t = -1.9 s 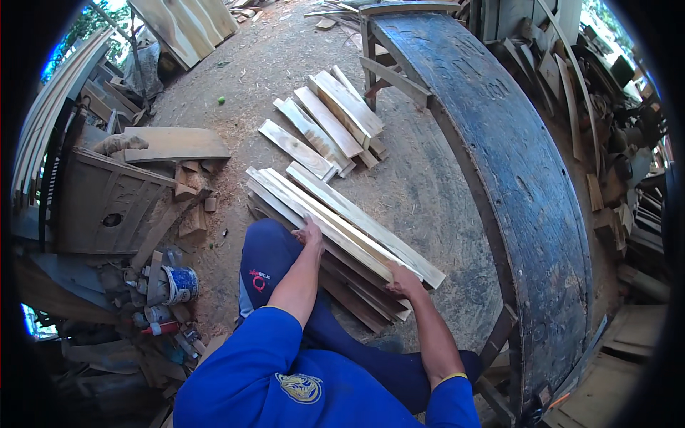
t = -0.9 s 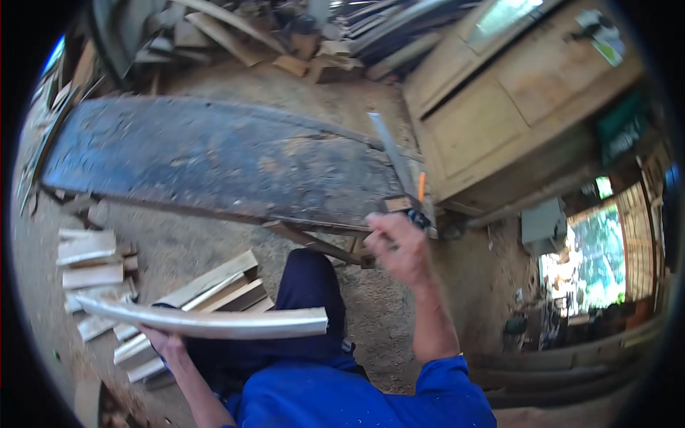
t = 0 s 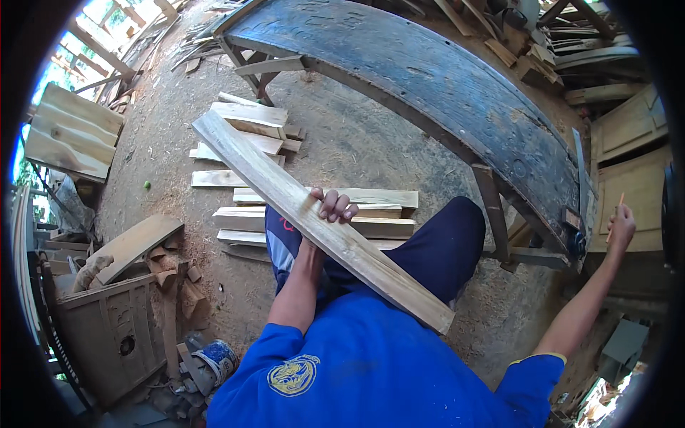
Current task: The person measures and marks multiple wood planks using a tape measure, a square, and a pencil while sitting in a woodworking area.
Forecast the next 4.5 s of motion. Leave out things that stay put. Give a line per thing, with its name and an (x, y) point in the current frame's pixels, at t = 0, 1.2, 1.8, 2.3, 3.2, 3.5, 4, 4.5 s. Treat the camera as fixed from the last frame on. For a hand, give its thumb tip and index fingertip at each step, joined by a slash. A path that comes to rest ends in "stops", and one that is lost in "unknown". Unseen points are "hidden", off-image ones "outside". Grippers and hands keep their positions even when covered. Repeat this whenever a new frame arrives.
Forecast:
pale wooden plank: (316, 224) (303, 220) (300, 222) (323, 230) (362, 134) (410, 101) (403, 124) (431, 71)
orange pencil: (616, 216) (417, 237) (331, 245) (379, 252) (459, 192) (487, 150) (476, 174) (488, 109)
left hand: (309, 197)/(314, 191) (294, 215)/(290, 205) (298, 231)/(291, 210) (289, 228)/(291, 209) (302, 149)/(326, 131) (316, 166)/(330, 150) (318, 176)/(330, 164) (256, 186)/(260, 179)
right hand: (615, 201)/(614, 199) (405, 225)/(393, 220) (312, 241)/(308, 232) (368, 248)/(364, 227) (443, 182)/(461, 154) (458, 160)/(484, 130) (460, 178)/(453, 175) (464, 114)/(485, 94)

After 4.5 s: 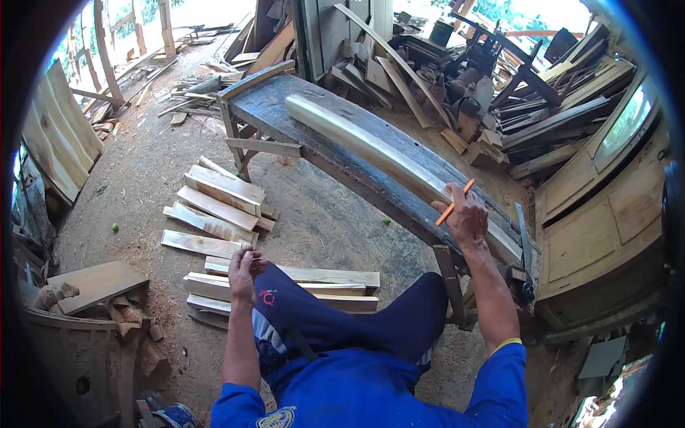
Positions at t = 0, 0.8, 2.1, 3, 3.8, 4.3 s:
reddish-tan wooden plank: hidden (278, 293) (285, 293) (315, 298) (294, 301) (290, 297)
orange pencil: (455, 202) (339, 281) (358, 319) (394, 328) (442, 303) (411, 292)
left hand: (249, 253)/(253, 248) (232, 297)/(227, 293) (230, 293)/(267, 274) (252, 279)/(283, 274) (254, 271)/(268, 259) (258, 268)/(270, 261)
right hand: (435, 207)/(453, 189) (331, 297)/(330, 274) (350, 326)/(351, 304) (387, 332)/(388, 315) (436, 297)/(422, 292) (395, 290)/(389, 289)

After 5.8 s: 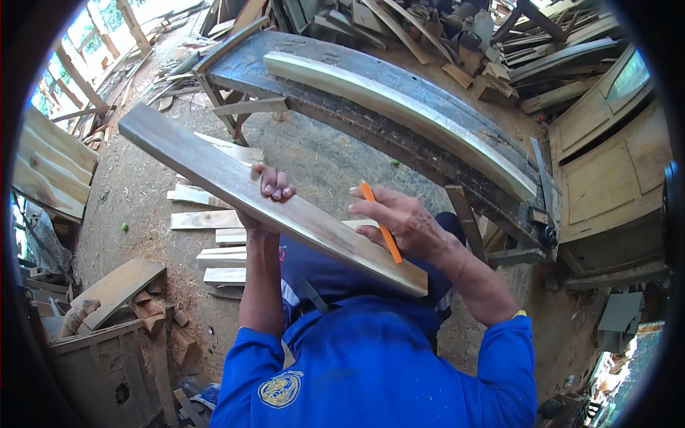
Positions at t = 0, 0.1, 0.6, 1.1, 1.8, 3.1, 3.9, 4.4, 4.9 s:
pale wooden plank: (415, 110) (415, 110) (415, 110) (415, 110) (415, 110) (416, 98) (421, 96) stops
reddish-tan wooden plank: (276, 209) (273, 190) (275, 136) (398, 118) (441, 87) (425, 92) stops
cream wooden plank: (331, 242) (331, 242) (331, 242) (331, 242) (331, 242) (331, 242) (287, 251) (273, 255) (279, 248)
orange pencil: (381, 223) (384, 217) (396, 203) (429, 83) (497, 115) (477, 126) (348, 245) (346, 251) (342, 262)
left hand: (240, 173)/(261, 163) (237, 152)/(259, 147) (247, 82)/(273, 83) (409, 73)/(410, 95) (203, 159)/(217, 151) (264, 229)/(269, 227) (284, 282)/(282, 275) (287, 280)/(282, 275) (291, 280)/(285, 274)
right hand: (365, 231)/(357, 209) (370, 223)/(362, 203) (397, 214)/(376, 197) (432, 114)/(422, 92) (473, 116)/(495, 112) (459, 135)/(473, 108) (343, 251)/(343, 234) (342, 252)/(348, 240) (335, 264)/(336, 248)

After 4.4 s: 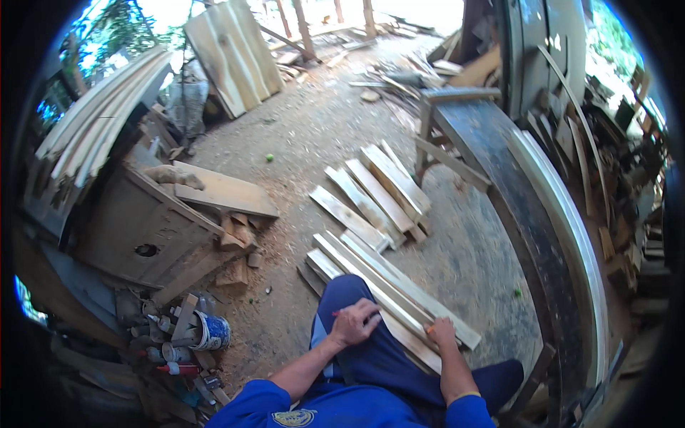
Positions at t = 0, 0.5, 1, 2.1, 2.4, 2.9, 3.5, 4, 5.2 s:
cream wooden plank: (377, 286) (386, 285) (387, 292) (396, 301) (405, 305) (397, 298) (396, 286) (528, 255) (574, 267)
orange pencil: (430, 330) (420, 335) (424, 328) (519, 360) (461, 402) (433, 376) (499, 392) (576, 256) (588, 314)
left hand: (381, 317)/(379, 310) (383, 320)/(382, 312) (375, 309)/(375, 304) (351, 265)/(392, 252) (353, 262)/(399, 251) (355, 257)/(401, 249) (355, 232)/(401, 225) (538, 180)/(566, 255) (434, 234)/(438, 233)
right hand: (427, 327)/(438, 323) (414, 332)/(425, 321) (418, 325)/(429, 319) (520, 350)/(499, 347) (453, 387)/(456, 381) (429, 365)/(435, 360) (497, 378)/(505, 369) (576, 265)/(567, 244) (572, 311)/(590, 307)

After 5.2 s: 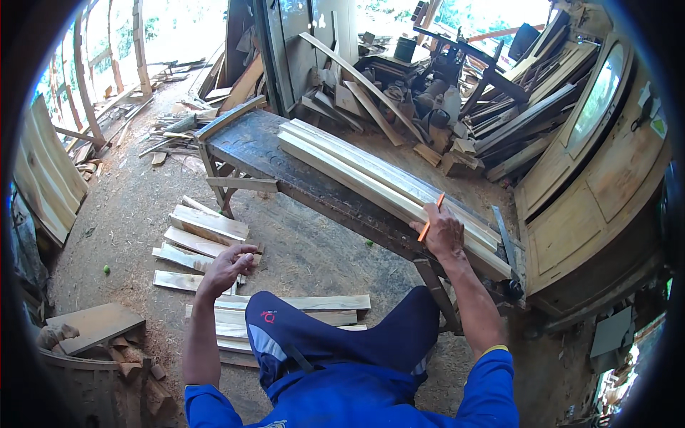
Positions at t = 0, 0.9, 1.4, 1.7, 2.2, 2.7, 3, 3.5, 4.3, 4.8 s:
grey-streaked wooden plank: (305, 303) (305, 303) (305, 303) (282, 303) (283, 304) (298, 285) (331, 217) (283, 266) (309, 269) (397, 176)
orange pencil: (431, 217) (449, 204) (330, 295) (323, 310) (321, 305) (308, 287) (345, 291) (340, 307) (373, 293) (439, 200)
left hand: (252, 253)/(257, 250) (275, 295)/(272, 290) (277, 325)/(274, 323) (267, 346)/(264, 343) (265, 345)/(262, 343) (287, 310)/(278, 281) (307, 280)/(294, 264) (268, 269)/(283, 256) (274, 270)/(302, 257) (369, 202)/(354, 185)
right hand: (415, 226)/(429, 212) (432, 227)/(442, 193) (329, 303)/(323, 288) (322, 318)/(316, 297) (322, 316)/(321, 302) (311, 289)/(312, 283) (322, 303)/(314, 282) (321, 299)/(317, 288) (358, 301)/(362, 277) (429, 207)/(437, 187)

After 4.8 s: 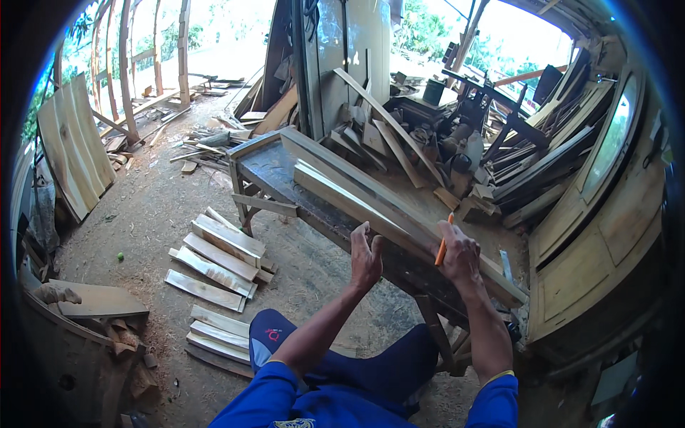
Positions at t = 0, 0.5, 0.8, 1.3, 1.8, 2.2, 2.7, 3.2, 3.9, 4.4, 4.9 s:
grey-streaked wooden plank: (405, 214) (414, 199) (408, 207) (416, 205) stops
greenish-tan wooden plank: (223, 321) (223, 321) (223, 321) (223, 321) (223, 321) (223, 321) (271, 338) (274, 339) (271, 326) (294, 324) (286, 348)
orange pencil: (444, 240) (443, 215) (434, 221) (374, 290) (505, 301) (418, 319) (317, 347) (316, 349) (312, 322) (365, 343) (365, 347)
left hand: (378, 236)/(368, 220) (398, 255)/(393, 231) (398, 254)/(394, 231) (360, 263)/(352, 239) (259, 317)/(251, 307) (273, 325)/(271, 317) (250, 359)/(246, 349) (255, 357)/(249, 345) (248, 338)/(246, 334) (248, 313)/(268, 314) (237, 335)/(264, 325)
right hand: (434, 245)/(443, 227) (431, 217)/(438, 208) (423, 219)/(429, 217) (360, 289)/(367, 277) (505, 286)/(515, 282) (403, 313)/(408, 302) (316, 358)/(316, 341) (315, 358)/(316, 346) (310, 334)/(315, 325) (356, 362)/(361, 351) (352, 342)/(348, 336)

